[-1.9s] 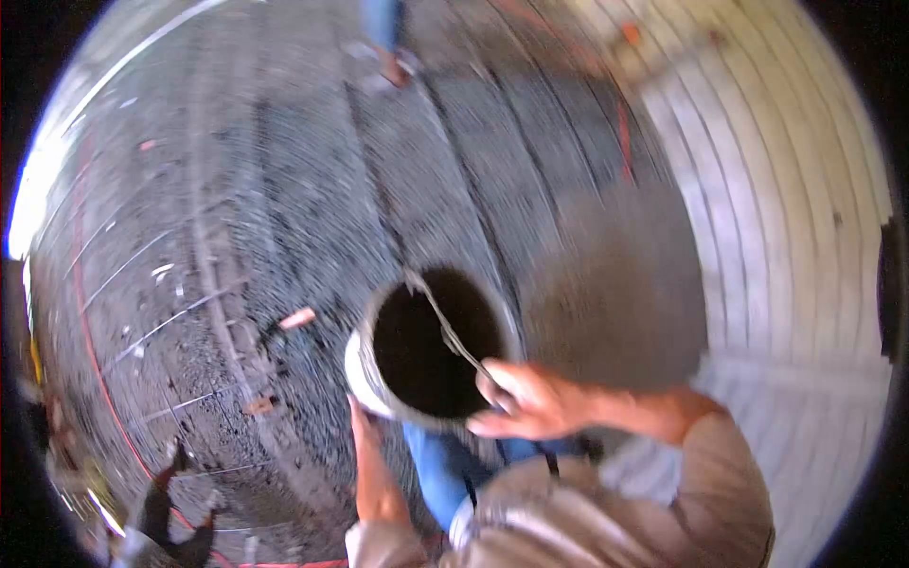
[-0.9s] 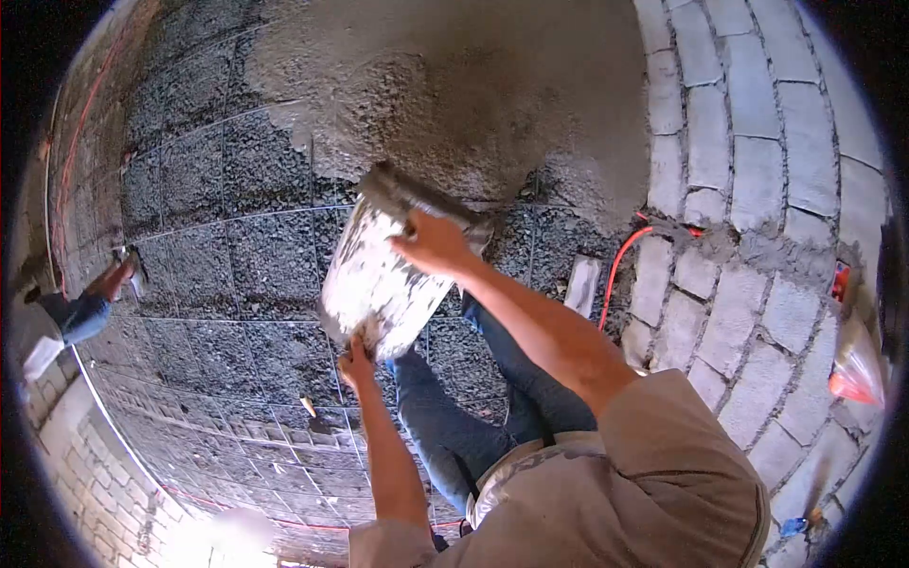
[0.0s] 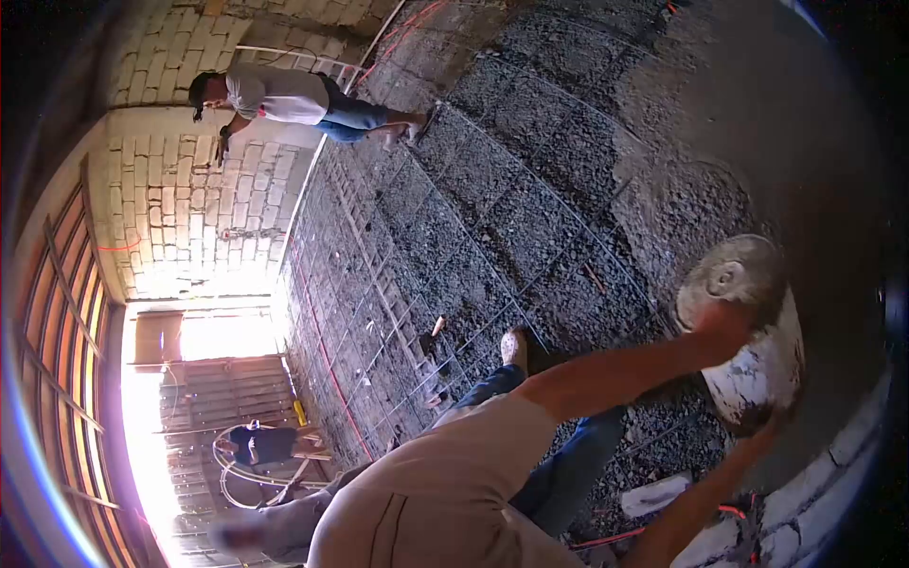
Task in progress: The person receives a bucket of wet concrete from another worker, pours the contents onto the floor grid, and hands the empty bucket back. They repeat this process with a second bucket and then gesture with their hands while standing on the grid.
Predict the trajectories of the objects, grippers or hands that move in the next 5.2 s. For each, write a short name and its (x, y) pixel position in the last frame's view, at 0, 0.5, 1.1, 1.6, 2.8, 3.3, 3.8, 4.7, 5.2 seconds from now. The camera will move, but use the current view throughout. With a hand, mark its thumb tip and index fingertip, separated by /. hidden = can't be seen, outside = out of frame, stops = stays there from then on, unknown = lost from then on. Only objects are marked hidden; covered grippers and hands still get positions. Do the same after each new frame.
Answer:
white plastic bucket: (741, 334) (791, 339) (811, 347) (790, 307) (318, 264) (325, 265) (255, 328) stops
left hand: (746, 340)/(742, 319) (798, 394)/(806, 380) (805, 447)/(808, 437) (797, 423)/(801, 408) (371, 325)/(380, 329) (423, 451)/(428, 460) (317, 373)/(313, 366) (336, 468)/(329, 453) (343, 450)/(340, 426)
right hand: (760, 419)/(777, 409) (767, 425)/(787, 421) (775, 448)/(780, 443) (781, 444)/(783, 435) (333, 235)/(343, 232) (339, 263)/(345, 250) (359, 326)/(355, 308) (635, 323)/(648, 317) (658, 401)/(668, 397)

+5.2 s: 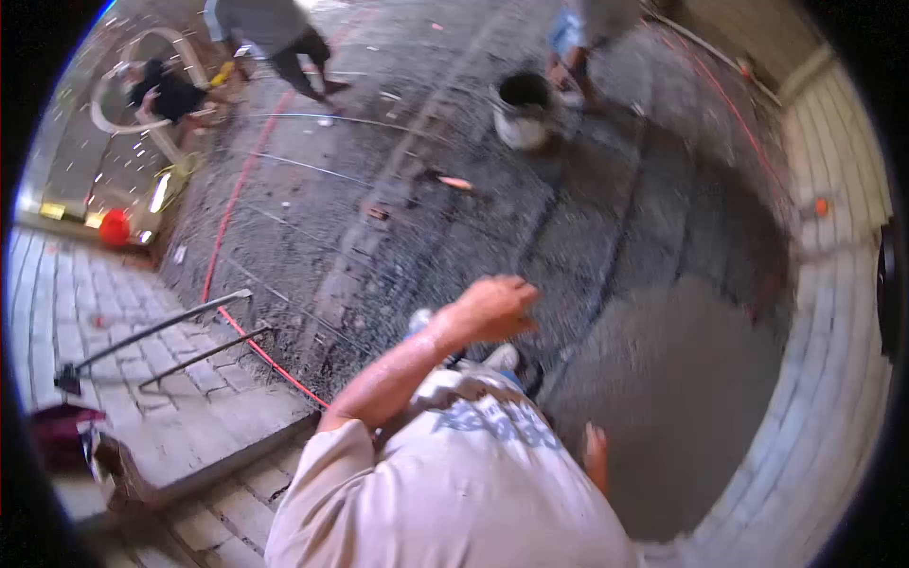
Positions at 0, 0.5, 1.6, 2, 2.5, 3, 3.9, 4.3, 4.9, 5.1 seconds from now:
left hand: (530, 324)/(532, 296) (414, 267)/(412, 240) (450, 305)/(440, 257) (443, 336)/(432, 220) (431, 298)/(400, 213) (429, 289)/(400, 188) (427, 338)/(405, 276) (472, 344)/(467, 275) (465, 341)/(452, 280) (450, 317)/(438, 275)
right hand: (590, 425)/(588, 426) (579, 369)/(583, 371) (610, 351)/(617, 346) (599, 337)/(643, 276) (453, 301)/(475, 218) (408, 301)/(422, 185) (582, 406)/(601, 408) (574, 428)/(586, 433) (587, 403)/(595, 406) (588, 401)/(593, 403)

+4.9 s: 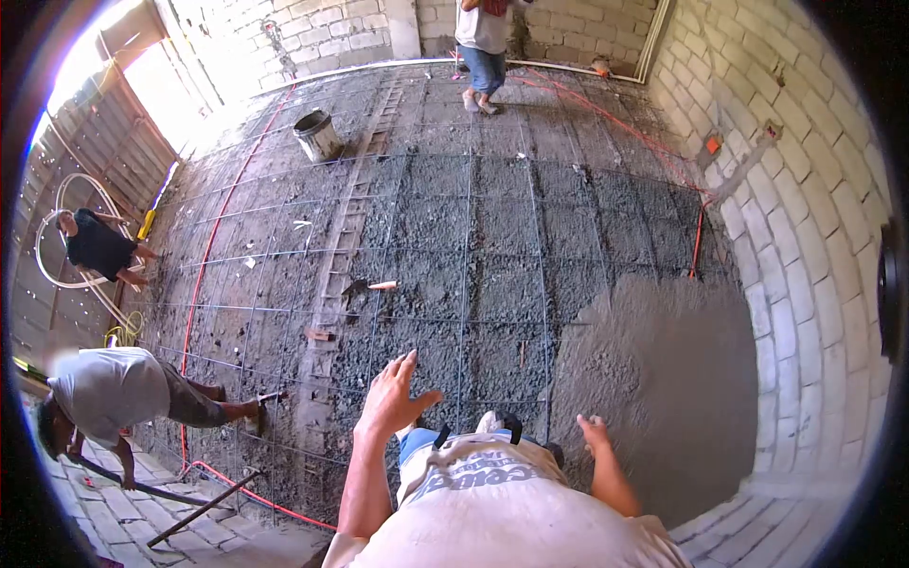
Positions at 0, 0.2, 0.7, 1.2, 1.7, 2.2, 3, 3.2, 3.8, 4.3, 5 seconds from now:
left hand: (439, 397)/(409, 353) (419, 387)/(396, 357) (367, 414)/(353, 411) (353, 441)/(350, 448) (354, 435)/(350, 442) (353, 426)/(349, 433) (354, 418)/(351, 426) (355, 420)/(350, 428) (347, 403)/(344, 409) (345, 415)/(342, 422) (339, 437)/(338, 446)
right hand: (579, 418)/(588, 419) (578, 415)/(584, 416) (583, 435)/(588, 436) (572, 407)/(578, 408) (569, 416)/(574, 417) (572, 417)/(576, 419) (584, 403)/(590, 404) (578, 410)/(585, 411) (619, 313)/(594, 289) (613, 318)/(569, 279) (567, 406)/(562, 412)

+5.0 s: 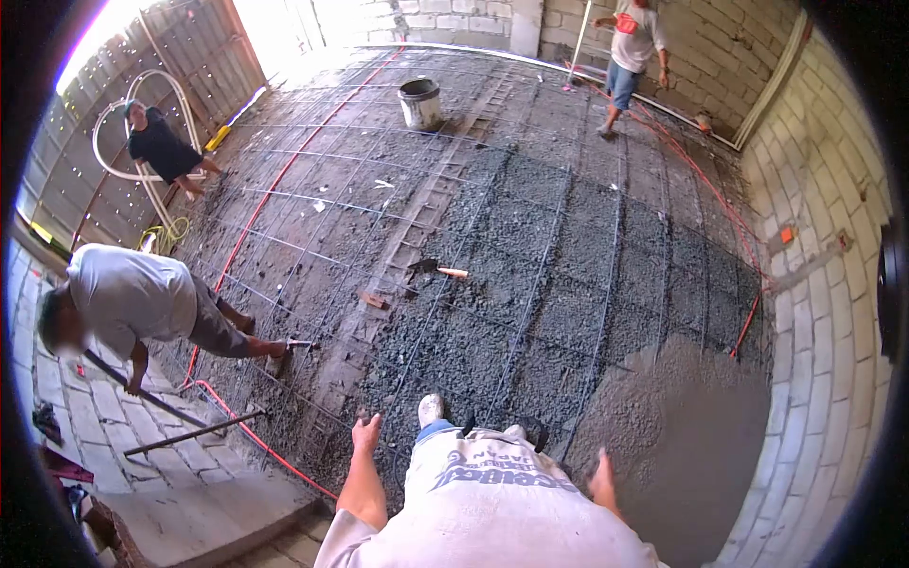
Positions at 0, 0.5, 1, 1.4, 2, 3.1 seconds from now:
left hand: (379, 414)/(372, 420) (501, 345)/(482, 299) unknown
right hand: (605, 446)/(596, 450) (620, 383)/(626, 356) (571, 448)/(604, 333) unknown

